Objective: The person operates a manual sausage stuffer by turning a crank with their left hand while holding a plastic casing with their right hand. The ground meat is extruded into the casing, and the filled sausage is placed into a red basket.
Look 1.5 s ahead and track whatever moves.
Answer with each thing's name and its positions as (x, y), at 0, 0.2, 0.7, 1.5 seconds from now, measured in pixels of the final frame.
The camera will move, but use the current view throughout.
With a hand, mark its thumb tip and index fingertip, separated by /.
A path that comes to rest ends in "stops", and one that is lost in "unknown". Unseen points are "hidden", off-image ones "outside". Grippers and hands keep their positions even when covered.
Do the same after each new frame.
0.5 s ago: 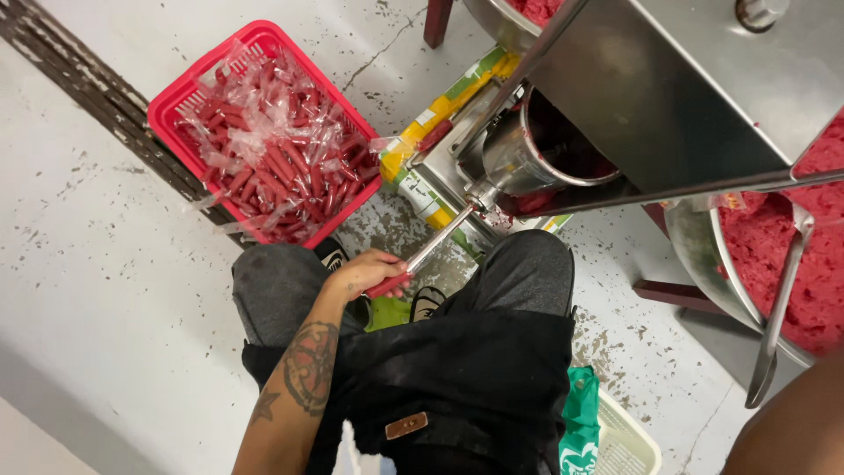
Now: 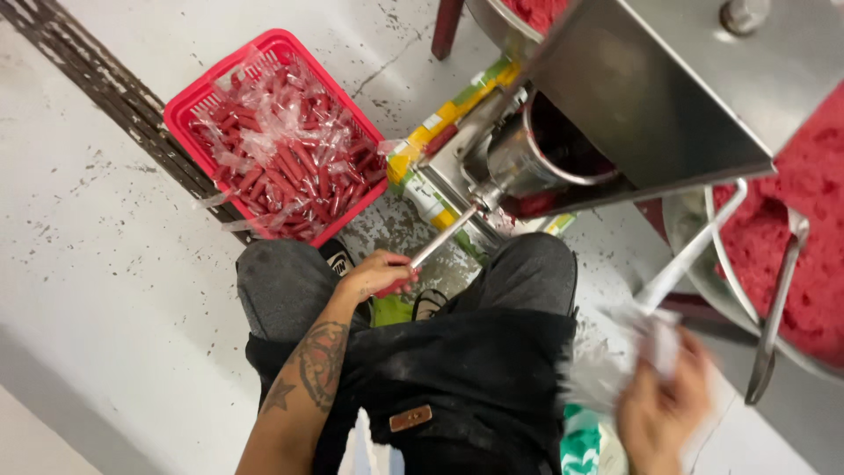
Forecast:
bundle of clear plastic casings: (622, 359) (577, 351) (489, 344) (478, 351)
left hand: (415, 273)/(420, 274) (412, 272)/(419, 274) (414, 251)/(397, 211) (426, 231)/(416, 241)
right hand: (654, 349)/(658, 330) (605, 319)/(607, 300) (493, 288)/(492, 296) (485, 299)/(488, 302)

